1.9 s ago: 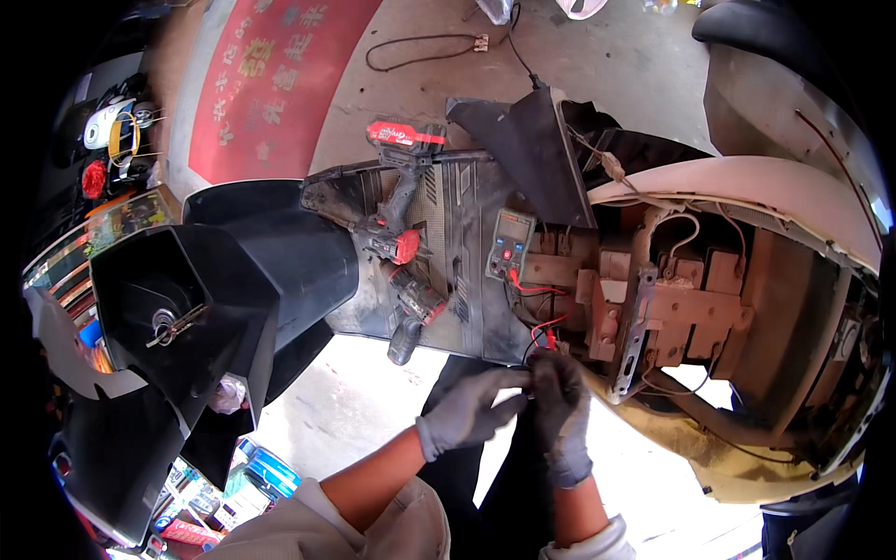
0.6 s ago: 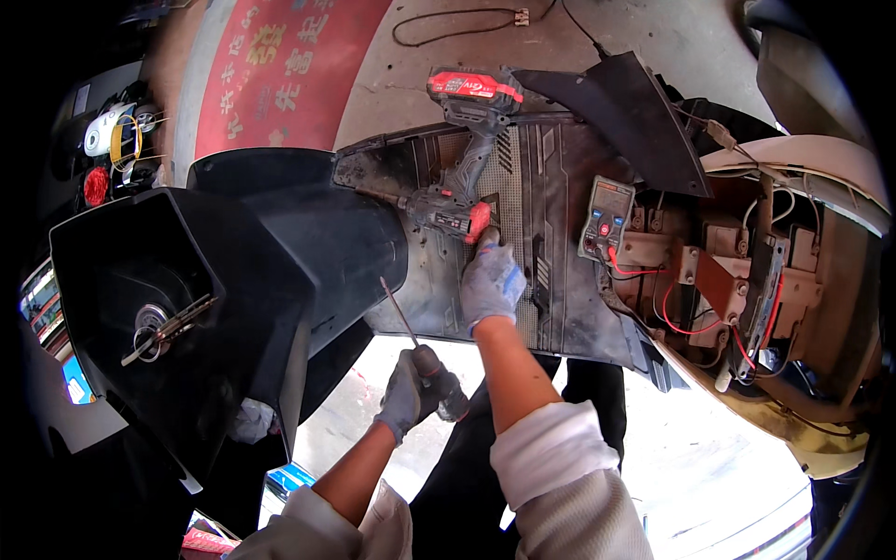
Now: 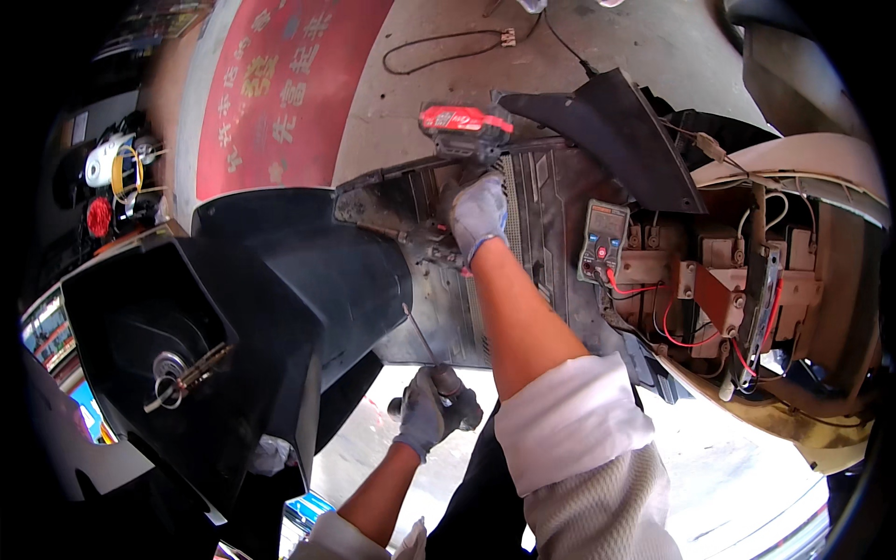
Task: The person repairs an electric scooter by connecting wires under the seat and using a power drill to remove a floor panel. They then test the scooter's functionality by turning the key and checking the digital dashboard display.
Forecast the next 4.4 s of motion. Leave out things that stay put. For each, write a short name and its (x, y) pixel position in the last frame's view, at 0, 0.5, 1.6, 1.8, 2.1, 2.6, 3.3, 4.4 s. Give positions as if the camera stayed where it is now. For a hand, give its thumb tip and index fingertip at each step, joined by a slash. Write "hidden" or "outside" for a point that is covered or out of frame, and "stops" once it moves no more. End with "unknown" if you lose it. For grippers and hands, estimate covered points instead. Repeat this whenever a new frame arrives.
cordless drill with long bit: (451, 389) (437, 366) (536, 450) (622, 446) (685, 471) (692, 430) (692, 367) (588, 409)
impact wrench with red battery: (459, 189) (589, 478) (621, 406) stops
rubber floor mat: (539, 245) (539, 245) (539, 245) (539, 245) (539, 245) (475, 282) (488, 292) (411, 312)
left hand: (466, 392)/(451, 381) (426, 341)/(430, 338) (512, 399)/(506, 384) (553, 403)/(548, 375) (589, 344)/(608, 324) (593, 346)/(605, 325) (573, 368)/(569, 358) (408, 419)/(422, 400)
right hand: (458, 185)/(474, 182) (592, 472)/(591, 465) (536, 473)/(551, 428) (579, 459)/(587, 442) (658, 485)/(661, 473) (662, 454)/(668, 439) (662, 405)/(668, 370) (586, 448)/(595, 422)

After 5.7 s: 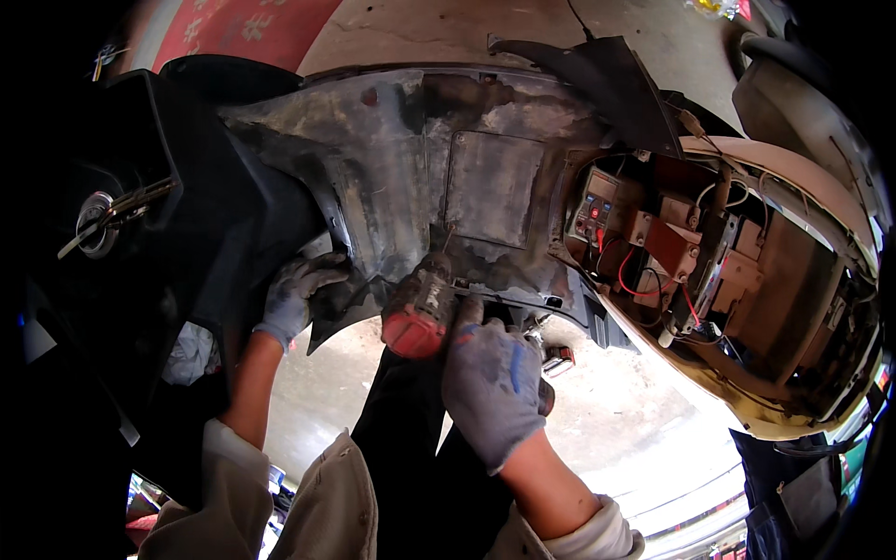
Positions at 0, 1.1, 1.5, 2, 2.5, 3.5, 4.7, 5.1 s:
cordless drill with long bit: (419, 308) (399, 298) (410, 308) (435, 228) (427, 203) (400, 154) (423, 160) (427, 198)
rubber floor mat: (364, 182) (362, 173) (360, 172) (355, 150) (361, 138) (355, 105) (328, 110) (317, 124)
left hand: (335, 301)/(344, 277) (330, 298)/(340, 276) (326, 288)/(341, 274) (377, 242)/(367, 236) (375, 224)/(367, 216) (404, 167)/(394, 141) (436, 137)/(449, 125) (433, 136)/(449, 128)
right hand: (474, 345)/(480, 314) (440, 346)/(454, 329) (448, 355)/(466, 334) (471, 285)/(488, 256) (471, 262)/(479, 247) (432, 212)/(444, 206) (444, 233)/(450, 223) (459, 271)/(473, 245)

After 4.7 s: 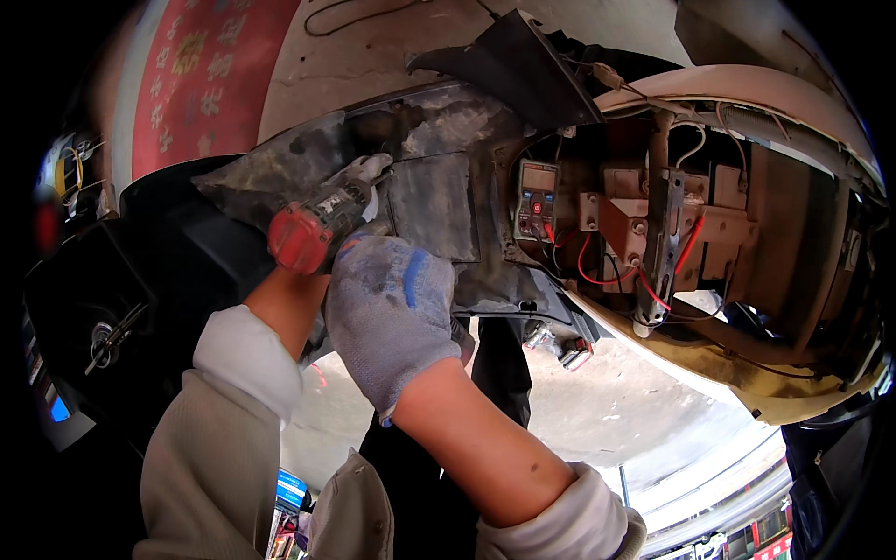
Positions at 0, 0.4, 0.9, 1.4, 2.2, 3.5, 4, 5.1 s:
cordless drill with long bit: (319, 228) (338, 256) (522, 357) (468, 359) (401, 379) (423, 380) stops
rubber floor mat: (287, 171) (281, 189) (312, 210) (301, 214) (317, 217) (350, 246) (370, 241) (324, 218)
left hand: (374, 176)/(386, 160) (371, 176)/(386, 163) (403, 264)/(405, 252) (392, 266)/(397, 254) (417, 275)/(413, 275) (304, 293)/(307, 285) (296, 271)/(306, 263) (423, 281)/(427, 285)
right hand: (353, 286)/(361, 274) (383, 313)/(393, 285) (489, 400)/(500, 373) (454, 397)/(460, 375) (433, 396)/(436, 380) (433, 408)/(439, 369) (435, 405)/(435, 369) (444, 389)/(449, 374)

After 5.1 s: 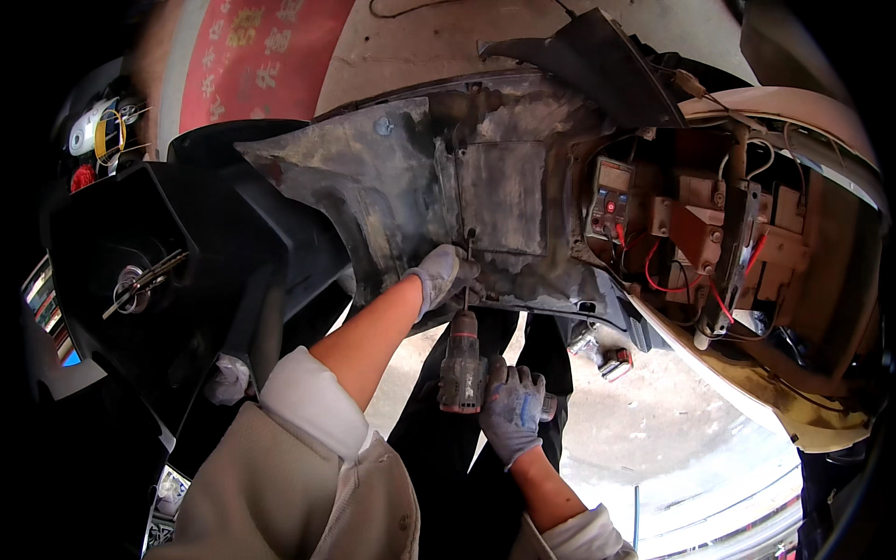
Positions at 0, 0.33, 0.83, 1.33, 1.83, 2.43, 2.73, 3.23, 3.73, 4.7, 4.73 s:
cordless drill with long bit: (463, 370) (463, 368) (473, 296) (466, 370) (449, 352) (460, 370) (460, 270) (507, 382) (476, 375) (449, 367) (445, 367)
rubber floor mat: (385, 193) (387, 197) (382, 167) (382, 203) (383, 198) (376, 198) (371, 165) (376, 196) (366, 193) (379, 196) (377, 196)
left hand: (482, 270)/(485, 274) (482, 266)/(486, 273) (493, 141)/(502, 151) (472, 279)/(470, 293) (474, 257)/(481, 262) (469, 270)/(474, 276) (444, 177)/(460, 180) (477, 244)/(469, 225) (470, 264)/(469, 247) (478, 262)/(478, 270) (477, 261)/(478, 269)
right hand: (491, 383)/(498, 367) (486, 390)/(493, 370) (499, 330)/(517, 282) (492, 386)/(500, 371) (483, 376)/(491, 366) (485, 382)/(495, 358) (483, 294)/(506, 259) (506, 406)/(522, 380) (503, 382)/(510, 361) (483, 388)/(493, 382) (481, 388)/(491, 382)

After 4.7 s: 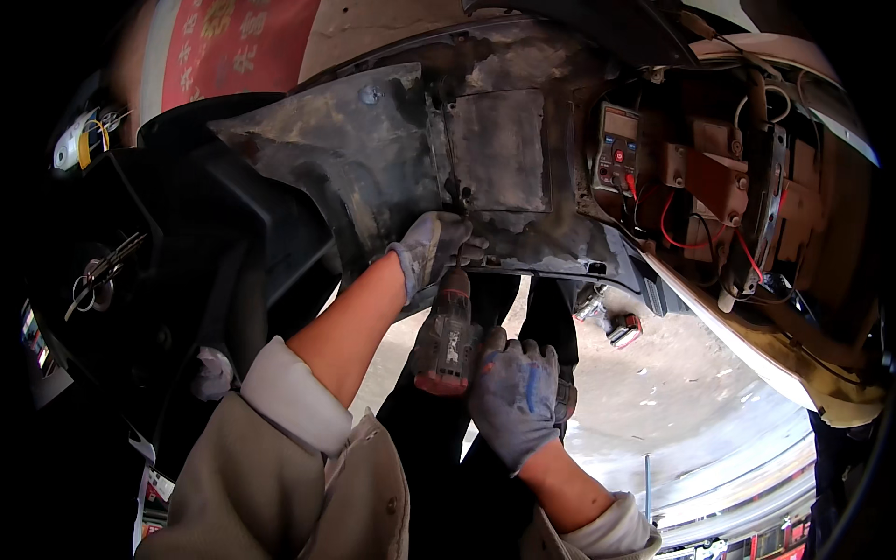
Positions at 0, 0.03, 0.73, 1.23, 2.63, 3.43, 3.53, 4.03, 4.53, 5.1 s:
cordless drill with long bit: (448, 340) (444, 340) (452, 378) (576, 381) (339, 219) stops
rubber floor mat: (364, 161) (361, 162) (362, 169) (373, 125) stops
rectangular floor access cover: (500, 151) (500, 151) (491, 153) (435, 161) (384, 191) stops
red multimeter probe: (781, 203) (781, 203) (781, 203) (781, 203) (781, 203) (786, 226) (814, 237) (546, 271) (484, 139) (509, 115)
black multimeter probe: hidden hidden hidden hidden hidden (762, 233) (788, 248) (557, 296) (585, 290) (538, 254)
left hand: (475, 224)/(476, 232) (474, 223)/(475, 232) (461, 237)/(471, 236) (398, 236)/(414, 224) (361, 289)/(375, 286) (695, 337)/(687, 317) (691, 334)/(681, 319) (534, 296)/(539, 291) (483, 151)/(474, 134) (507, 121)/(497, 112)
right hand: (488, 361)/(499, 354) (486, 361)/(496, 354) (489, 389)/(499, 359) (556, 397)/(593, 368) (519, 250)/(528, 247) (757, 244)/(755, 246) (787, 247)/(775, 256) (509, 352)/(524, 323) (569, 289)/(581, 280) (544, 268)/(552, 265)

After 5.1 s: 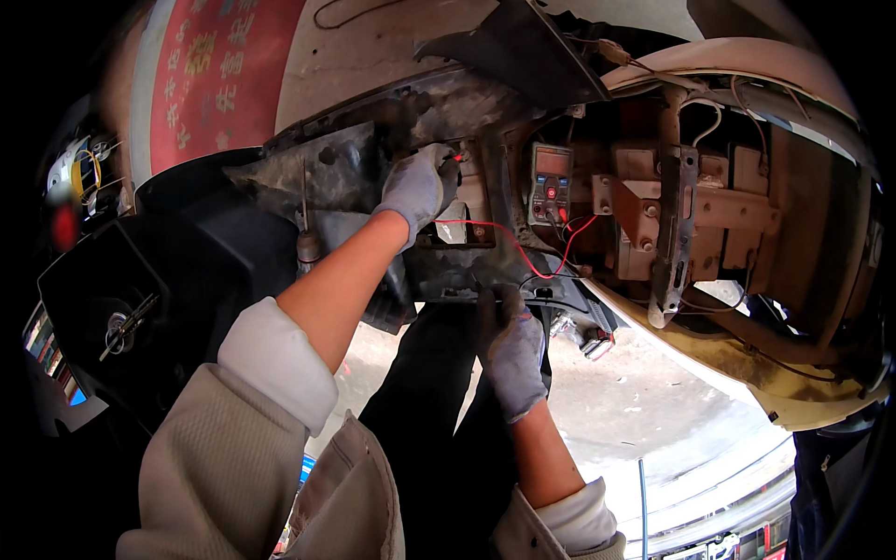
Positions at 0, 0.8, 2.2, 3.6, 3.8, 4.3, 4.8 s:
black multimeter probe: (483, 287) (493, 257) (486, 254) (475, 250) (479, 247) (458, 350) (847, 212)
left hand: (453, 166)/(445, 157) (452, 167)/(448, 156) (450, 163)/(452, 163) (450, 165)/(453, 162) (454, 165)/(454, 162) (447, 164)/(453, 163) (454, 155)/(464, 162)
right hand: (488, 299)/(497, 295) (490, 259)/(497, 262) (487, 249)/(488, 252) (472, 262)/(477, 262) (473, 260)/(477, 261) (472, 368)/(462, 347) (834, 227)/(837, 207)

